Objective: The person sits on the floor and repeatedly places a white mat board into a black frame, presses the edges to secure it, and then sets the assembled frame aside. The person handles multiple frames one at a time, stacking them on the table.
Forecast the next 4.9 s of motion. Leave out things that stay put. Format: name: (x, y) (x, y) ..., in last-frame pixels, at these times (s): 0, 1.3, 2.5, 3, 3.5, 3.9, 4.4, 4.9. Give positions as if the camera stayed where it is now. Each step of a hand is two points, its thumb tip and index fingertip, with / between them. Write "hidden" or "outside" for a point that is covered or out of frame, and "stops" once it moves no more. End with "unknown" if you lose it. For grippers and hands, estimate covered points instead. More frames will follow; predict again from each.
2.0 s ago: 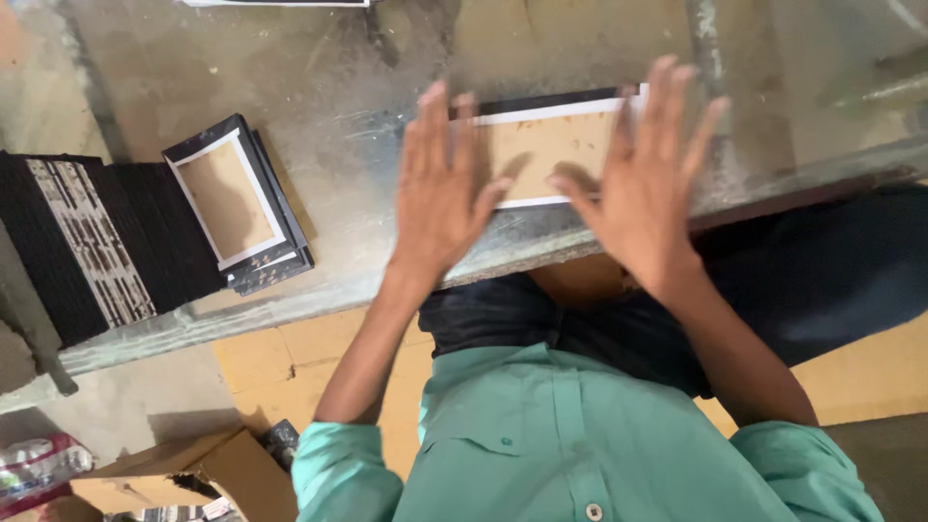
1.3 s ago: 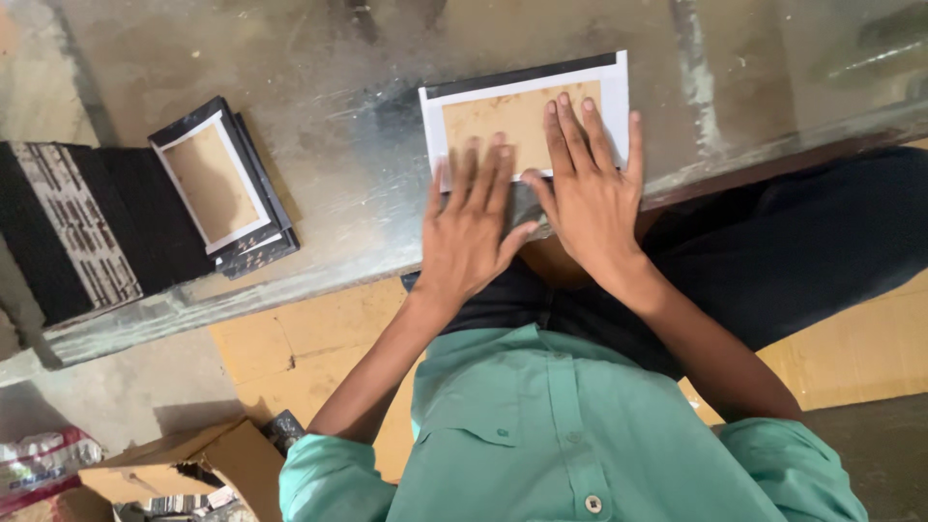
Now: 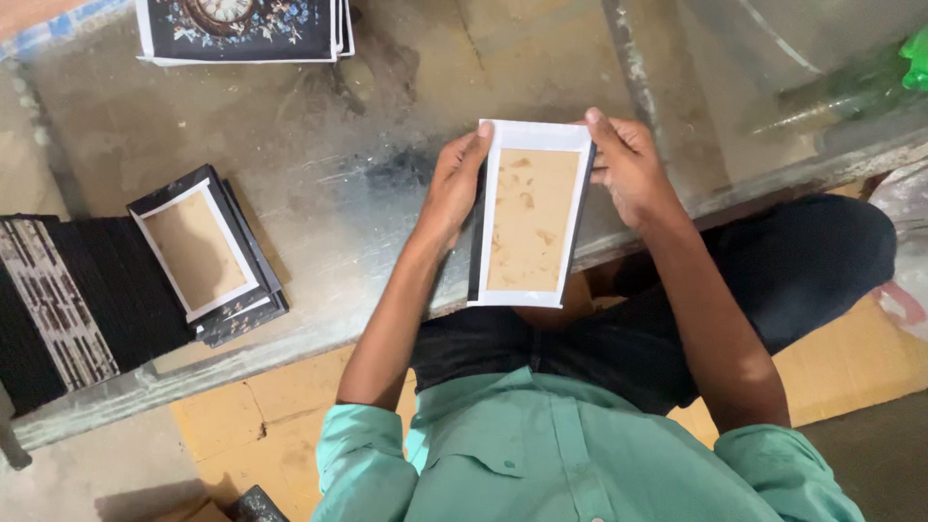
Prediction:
cardboard panel with black clock-print paper: (531, 215) (528, 222) (537, 214) (533, 212) (521, 223) (519, 210) (589, 111) (604, 162)
left hand: (488, 131)/(517, 149) (506, 148)/(514, 133) (511, 173)/(524, 158) (560, 90)/(567, 45) unknown
right hand: (595, 115)/(566, 139) (589, 166)/(569, 147) (548, 206)/(541, 148) (546, 199)/(554, 152) (527, 202)/(609, 107) (514, 261)/(578, 132) (658, 148)/(668, 91) (710, 114)/(664, 118)

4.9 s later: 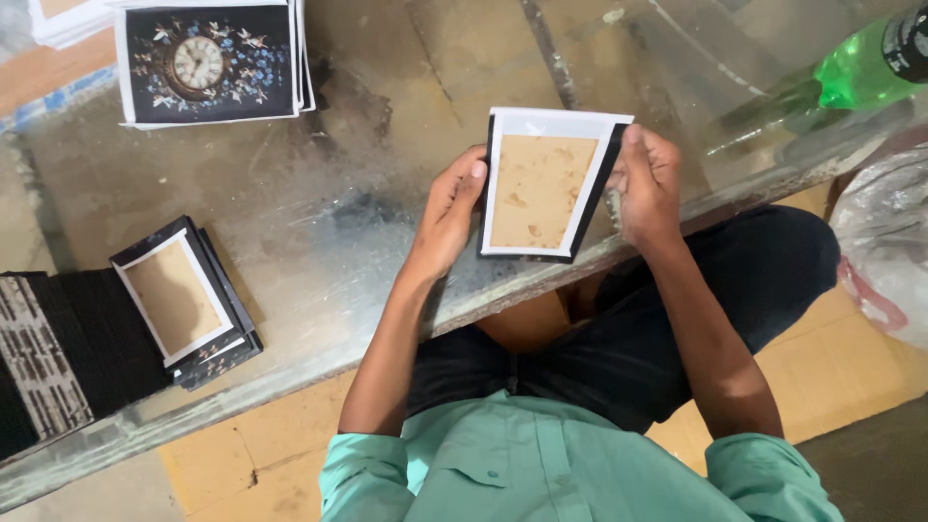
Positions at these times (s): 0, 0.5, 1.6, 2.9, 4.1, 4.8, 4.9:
cardboard panel with black clock-print paper: (545, 186) (531, 220) (486, 251) (478, 257) (185, 283) stops
cardboard panel with black clock-print paper: (209, 64) (209, 64) (209, 64) hidden hidden (460, 253) (453, 249)
left hand: (479, 166)/(509, 159) (475, 156)/(501, 165) (483, 228)/(488, 192) (507, 137)/(504, 96) (276, 116)/(265, 115) (337, 191)/(335, 184) (326, 194)/(331, 183)
right hand: (635, 137)/(596, 143) (582, 159)/(576, 152) (517, 223)/(519, 192) (485, 253)/(563, 164) (508, 248)/(543, 188) (496, 289)/(501, 208) (502, 282)/(495, 227)

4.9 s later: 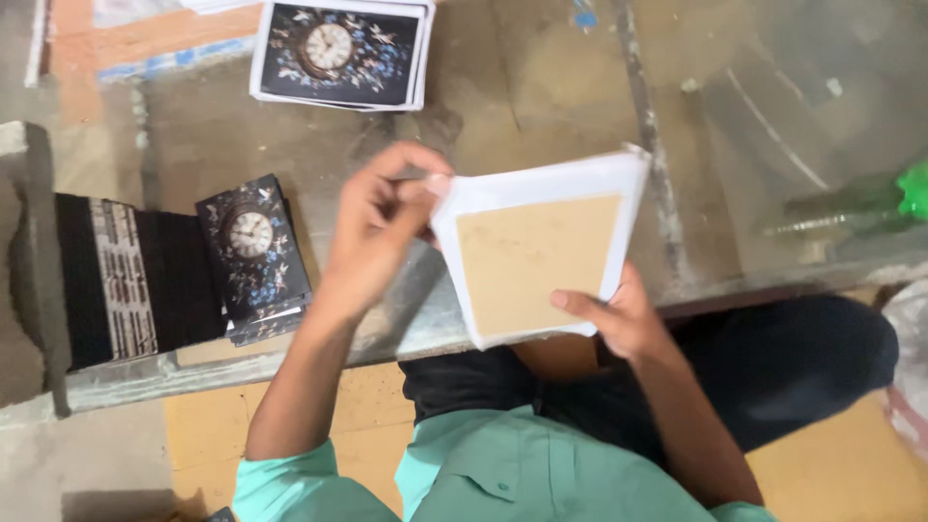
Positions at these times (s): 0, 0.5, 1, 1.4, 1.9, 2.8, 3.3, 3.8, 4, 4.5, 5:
cardboard panel with black clock-print paper: (536, 254) (547, 282) (554, 242) (546, 239) (555, 234) (567, 238) (573, 234) (577, 232) (576, 224) (602, 251) (596, 258)
left hand: (437, 179)/(442, 171) (499, 272)/(557, 237) (498, 236)/(537, 201) (477, 239)/(507, 207) (539, 192)/(527, 179) (507, 237)/(547, 201) (518, 242)/(541, 209) (499, 223)/(510, 186) (551, 189)/(527, 198) (563, 193)/(582, 203) (547, 183)/(566, 194)
right hand: (555, 304)/(557, 252) (592, 271)/(583, 238) (577, 234)/(573, 204) (551, 250)/(609, 182) (520, 271)/(598, 181) (599, 228)/(598, 198) (556, 251)/(568, 199) (555, 276)/(614, 186) (554, 280)/(640, 180) (671, 197)/(640, 204) (648, 199)/(636, 204)

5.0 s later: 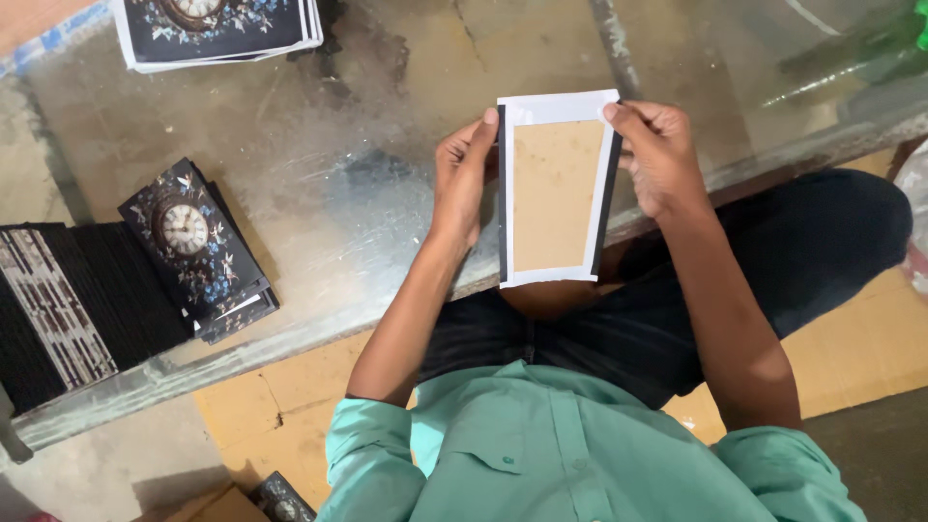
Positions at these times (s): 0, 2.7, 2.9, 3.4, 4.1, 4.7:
cardboard panel with black clock-print paper: (555, 191) (512, 223) (516, 225) (557, 78) (538, 197) (517, 220)
left hand: (486, 112)/(513, 119) (597, 79)/(613, 55) (549, 34)/(557, 35) (489, 139)/(491, 91) (495, 125)/(526, 140) (500, 170)/(512, 137)
right hand: (611, 105)/(598, 113) (517, 207)/(605, 115) (514, 228)/(604, 127) (576, 167)/(722, 84) (600, 140)/(584, 138) (560, 170)/(560, 155)

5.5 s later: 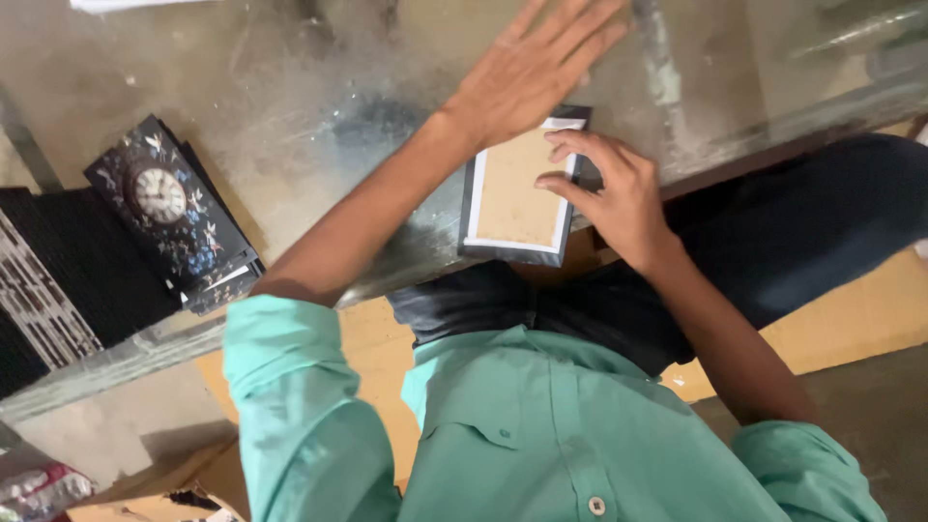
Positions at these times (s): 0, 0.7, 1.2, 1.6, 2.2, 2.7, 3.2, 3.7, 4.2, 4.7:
cardboard panel with black clock-print paper: (523, 186) (516, 184) (160, 166) (196, 213) stops
cardboard panel with black clock-print paper: outside outside outside outside outside (482, 172) (525, 200) (532, 143) (534, 146) (525, 136)
left hand: (593, 66)/(611, 6) (559, 82)/(526, 54) (140, 241)/(50, 249) (225, 91)/(201, 38) outside (346, 38)/(356, 43) (497, 200)/(563, 125) (477, 121)/(506, 69) (428, 100)/(429, 85) (435, 94)/(425, 87)
right hand: (539, 180)/(557, 131) (517, 236)/(582, 104) (603, 146)/(632, 96) (575, 148)/(602, 98) (583, 162)/(612, 109) (563, 220)/(537, 182) (591, 179)/(569, 129) (571, 111)/(567, 64) (585, 111)/(591, 78) (582, 112)/(602, 75)

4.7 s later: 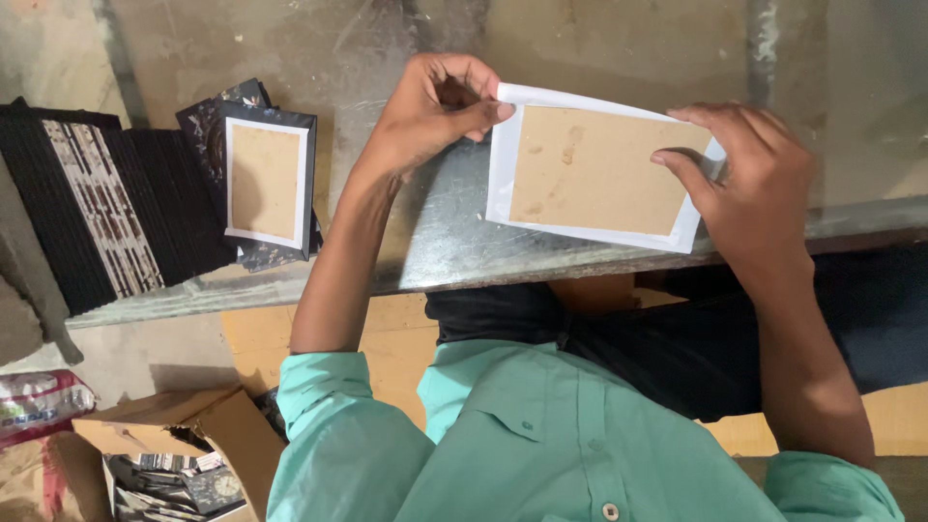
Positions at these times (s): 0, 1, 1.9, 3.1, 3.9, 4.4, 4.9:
cardboard panel with black clock-print paper: (597, 168) (611, 167) (599, 146) (575, 162) (569, 214) (604, 180) (612, 168)
left hand: (510, 111)/(502, 103) (543, 146)/(602, 112) (556, 140)/(583, 111) (553, 207)/(546, 157) (462, 223)/(525, 70) (533, 156)/(586, 116) (550, 166)/(591, 127)
right hand: (652, 156)/(680, 125) (596, 175)/(618, 109) (594, 163)/(603, 119) (589, 193)/(592, 151) (646, 229)/(638, 208) (664, 145)/(664, 114) (636, 148)/(638, 132)

